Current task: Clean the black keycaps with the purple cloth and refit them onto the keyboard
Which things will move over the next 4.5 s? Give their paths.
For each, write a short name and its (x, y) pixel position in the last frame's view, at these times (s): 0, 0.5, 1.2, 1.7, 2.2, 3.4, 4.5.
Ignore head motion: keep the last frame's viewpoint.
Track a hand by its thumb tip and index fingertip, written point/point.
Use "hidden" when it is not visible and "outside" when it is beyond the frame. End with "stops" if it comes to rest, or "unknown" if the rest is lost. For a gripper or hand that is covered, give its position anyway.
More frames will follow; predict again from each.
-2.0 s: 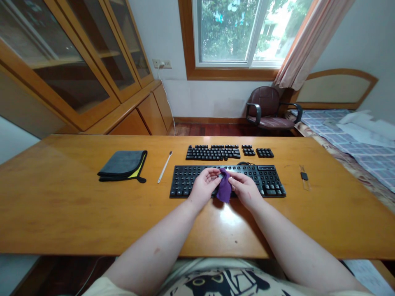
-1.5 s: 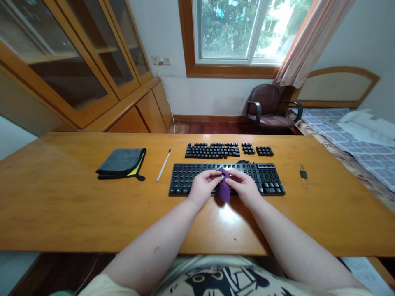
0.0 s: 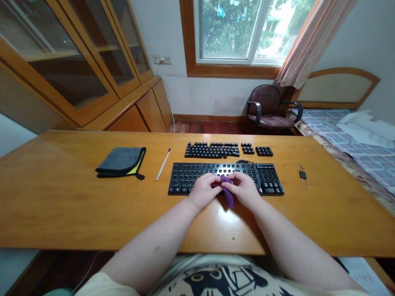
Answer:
purple cloth: (228, 193) (230, 190) (240, 182) (240, 179) (249, 196) (237, 184) hidden
black keycap: (221, 181) (225, 181) (219, 177) (228, 177) (233, 176) (226, 188) hidden
left hand: (221, 187)/(225, 183) (224, 188)/(225, 180) (221, 182)/(224, 168) (221, 182)/(222, 167) (220, 181)/(224, 177) (224, 188)/(229, 186) (219, 180)/(223, 179)
right hand: (222, 184)/(224, 181) (228, 175)/(229, 176) (231, 183)/(225, 176) (231, 180)/(229, 175) (235, 176)/(231, 173) (230, 184)/(228, 185) (228, 158)/(225, 154)

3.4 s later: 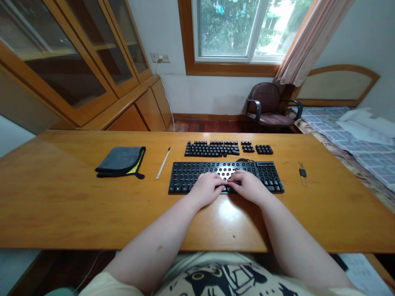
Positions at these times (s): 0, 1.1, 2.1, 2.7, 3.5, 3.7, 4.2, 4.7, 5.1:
purple cloth: (237, 183) hidden (236, 180) (234, 185) (221, 177) (227, 174) (225, 179) (218, 180) (223, 181)
black keycap: (225, 155) (225, 155) (221, 165) (221, 175) (217, 171) (216, 171) (218, 170) (221, 173) (220, 173)
left hand: (224, 187)/(229, 184) (219, 178)/(223, 177) (218, 175)/(219, 162) (222, 180)/(225, 173) (216, 172)/(218, 169) (216, 171)/(218, 168) (219, 174)/(219, 167) (220, 176)/(220, 172) (222, 178)/(220, 170)
right hand: (230, 183)/(228, 184) (228, 156)/(225, 153) (223, 166)/(222, 164) (233, 174)/(228, 169) (227, 175)/(226, 171) (236, 166)/(233, 165) (234, 169)/(225, 171) (222, 179)/(221, 175) (226, 175)/(224, 175)

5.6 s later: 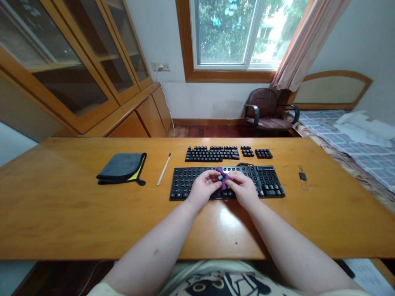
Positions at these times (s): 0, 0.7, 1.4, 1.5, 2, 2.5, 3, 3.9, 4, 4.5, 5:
purple cloth: (223, 180) (222, 185) (224, 185) (224, 185) (225, 192) (224, 191) (242, 188) (238, 183) (236, 184) (231, 187) hidden
black keycap: (220, 178) (222, 180) (219, 175) (220, 177) (220, 184) (221, 179) (218, 175) (225, 183) (224, 185) (224, 188) (224, 190)
left hand: (222, 182)/(219, 174) (222, 183)/(221, 179) (220, 181)/(218, 173) (220, 181)/(219, 174) (220, 187)/(226, 181) (221, 185)/(221, 173) (217, 179)/(218, 172) (217, 181)/(221, 176) (217, 182)/(221, 178) (219, 185)/(222, 185) (223, 189)/(223, 186)

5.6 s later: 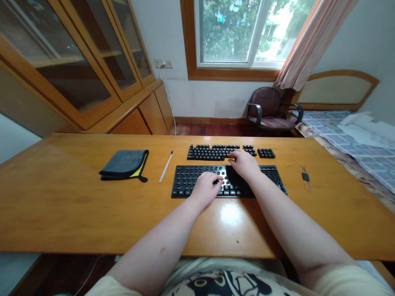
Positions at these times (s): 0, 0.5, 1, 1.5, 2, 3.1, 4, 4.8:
purple cloth: hidden hidden (233, 175) (233, 182) (233, 181) (224, 192) (222, 190) (225, 184)
black keycap: (223, 159) (225, 158) (222, 174) (222, 178) (223, 178) (224, 179) (222, 176) (223, 175)
left hand: (221, 182)/(224, 181) (222, 182)/(224, 181) (221, 179)/(223, 170) (222, 182)/(224, 176) (225, 182)/(223, 176) (224, 182)/(222, 181) (224, 180)/(220, 174) (223, 179)/(221, 172)
right hand: (230, 161)/(228, 158) (225, 160)/(224, 158) (223, 175)/(223, 174) (234, 177)/(227, 176) (237, 170)/(233, 166) (226, 183)/(226, 180) (228, 179)/(227, 177) (229, 176)/(227, 169)

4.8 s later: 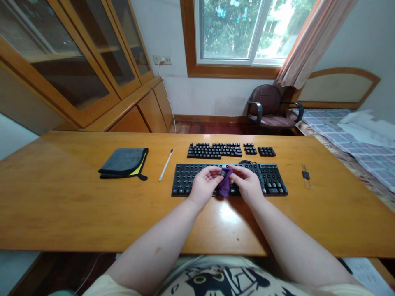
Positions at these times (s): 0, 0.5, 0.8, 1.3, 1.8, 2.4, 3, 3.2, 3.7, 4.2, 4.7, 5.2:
purple cloth: (225, 183) (225, 188) (226, 187) (225, 182) (224, 189) (222, 186) (247, 169) (245, 169) (242, 171) stops
black keycap: (223, 173) (224, 177) (224, 175) (222, 173) (223, 178) (222, 172) (222, 180) (222, 184) (222, 187) (221, 188) (221, 188) hidden
left hand: (224, 177)/(221, 170) (223, 179)/(223, 175) (225, 179)/(222, 174) (221, 177)/(221, 171) (220, 182)/(226, 173) (220, 177)/(222, 170) (221, 181)/(225, 177) (221, 184)/(225, 181) (222, 188)/(224, 185) (223, 187)/(223, 187) stops
right hand: (230, 174)/(228, 167) (226, 180)/(227, 178) (228, 176)/(228, 175) (230, 174)/(227, 170) (224, 180)/(225, 175) (227, 175)/(226, 171) (257, 159)/(255, 156) (255, 159)/(254, 156) (252, 161)/(249, 158) stops

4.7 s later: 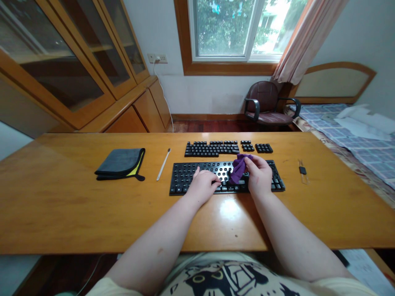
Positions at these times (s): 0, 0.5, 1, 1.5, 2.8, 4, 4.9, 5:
purple cloth: (238, 169) (238, 168) (246, 172) hidden hidden (222, 181) (222, 185) (224, 187)
left hand: (219, 183)/(221, 185) (220, 186)/(221, 187) (223, 197)/(219, 167) (225, 192)/(222, 169) (221, 179)/(226, 175) (219, 175)/(217, 171) (221, 178)/(220, 174) (222, 179)/(220, 174)
right hand: (247, 158)/(245, 156) (246, 158)/(243, 156) (252, 160)/(251, 160) (225, 156)/(223, 154) (229, 173)/(225, 171) (225, 174)/(223, 166) (226, 175)/(225, 176) (226, 176)/(225, 176)

